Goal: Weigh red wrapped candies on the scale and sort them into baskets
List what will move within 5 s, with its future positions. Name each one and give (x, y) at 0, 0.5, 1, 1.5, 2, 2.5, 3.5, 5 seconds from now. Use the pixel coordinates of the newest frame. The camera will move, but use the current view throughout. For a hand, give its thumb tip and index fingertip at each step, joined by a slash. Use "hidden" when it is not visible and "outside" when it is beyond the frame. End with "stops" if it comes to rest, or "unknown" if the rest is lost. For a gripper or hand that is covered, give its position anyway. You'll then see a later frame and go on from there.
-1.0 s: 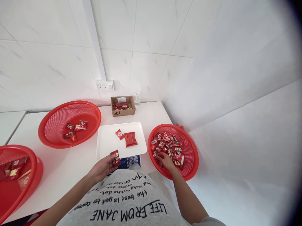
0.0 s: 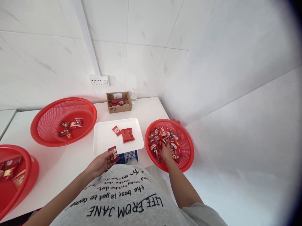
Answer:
dark red and gold candy packet: (113, 154) (112, 155) (113, 155) (113, 155) (111, 155) (110, 154) (108, 154) (117, 148)
left hand: (114, 152)/(116, 151) (113, 152)/(115, 152) (114, 152)/(116, 151) (114, 152)/(116, 151) (112, 152)/(113, 152) (111, 152)/(112, 152) (112, 151)/(113, 150) (122, 146)/(120, 146)
right hand: (161, 149)/(162, 142) (162, 147)/(162, 141) (167, 143)/(169, 136) (162, 140)/(162, 136) unknown

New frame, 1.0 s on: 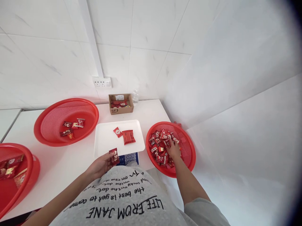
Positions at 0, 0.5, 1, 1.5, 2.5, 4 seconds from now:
dark red and gold candy packet: (114, 156) (114, 156) (111, 157) (111, 156) (109, 156) (118, 149)
left hand: (115, 153)/(117, 153) (115, 153)/(116, 153) (113, 154)/(114, 153) (112, 153)/(113, 153) (113, 152)/(114, 151) (123, 148)/(121, 148)
right hand: (168, 146)/(170, 139) (163, 142)/(164, 139) unknown

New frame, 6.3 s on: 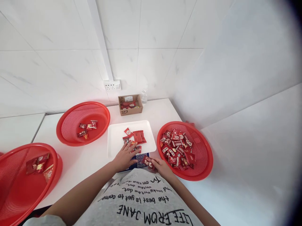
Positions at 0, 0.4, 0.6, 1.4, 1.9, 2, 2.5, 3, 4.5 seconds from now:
dark red and gold candy packet: (149, 162) (156, 159) (161, 152) hidden hidden hidden hidden hidden hidden
left hand: (136, 160)/(140, 149) (135, 149)/(135, 137) (139, 145)/(138, 132) (131, 141)/(130, 136) (126, 140)/(126, 135) (125, 139)/(125, 134) (130, 148)/(134, 145) (129, 144)/(137, 139) (135, 156)/(137, 154)
right hand: (150, 159)/(146, 158) (158, 157)/(154, 154) (164, 150)/(161, 148) (169, 149)/(167, 146) (169, 149)/(167, 146) (169, 149)/(167, 146) (168, 149)/(167, 146) (168, 149)/(167, 146) (139, 153)/(137, 152)

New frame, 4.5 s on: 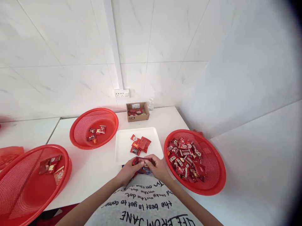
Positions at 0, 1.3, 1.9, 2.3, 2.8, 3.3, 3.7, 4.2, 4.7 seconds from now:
red plastic mesh basket: (31, 183) (31, 183) (31, 183) (31, 183) (31, 183) (31, 183) (31, 183) (23, 182) (31, 179)
bunch of red wrapped candies: (141, 164) (121, 161) (134, 166) (146, 171) (152, 169) (142, 171) (156, 159) hidden hidden
left hand: (143, 161)/(144, 160) (124, 157)/(123, 158) (138, 166)/(137, 167) (148, 175)/(150, 173) (147, 175)/(148, 167) (141, 178)/(144, 165) (115, 160)/(120, 151) (60, 155)/(72, 143) (68, 153)/(82, 142)
right hand: (147, 159)/(145, 158) (134, 153)/(132, 141) (138, 163)/(134, 158) (148, 175)/(140, 169) (153, 170)/(153, 170) (139, 172)/(140, 170) (156, 159)/(158, 159) (181, 161)/(186, 161) (177, 160)/(181, 161)

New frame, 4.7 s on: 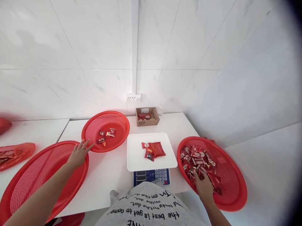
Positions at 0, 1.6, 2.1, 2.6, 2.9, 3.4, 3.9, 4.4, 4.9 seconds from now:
small red candy with white round logo: (146, 145) (146, 145) (146, 145) (146, 145) (146, 145) (146, 144) (143, 146) (141, 148) (137, 151)
red and black wrapped candy: (150, 156) (150, 156) (150, 156) (148, 157) (129, 155) (93, 152) stops
small orange-red candy: (150, 150) (150, 150) (150, 150) (150, 150) (150, 150) (150, 151) (149, 151) (143, 151) (144, 152)
red plastic mesh basket: (46, 181) hidden (97, 157) stops

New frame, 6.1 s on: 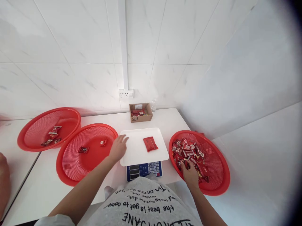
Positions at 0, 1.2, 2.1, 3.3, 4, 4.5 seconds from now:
large red snack packet: (150, 144) (118, 146) (99, 152) stops
red and white wrapped candies: hidden hidden hidden (150, 166) (141, 167) (142, 162)
left hand: (124, 145)/(129, 138) (119, 148)/(117, 144) (107, 179)/(109, 164) (135, 162)/(134, 166) (141, 164)/(141, 168) (141, 158)/(143, 156)
right hand: (182, 161)/(185, 160) (182, 161)/(185, 160) (184, 159)/(187, 158) (145, 156)/(143, 157) (142, 172)/(141, 178) (176, 155)/(172, 157)

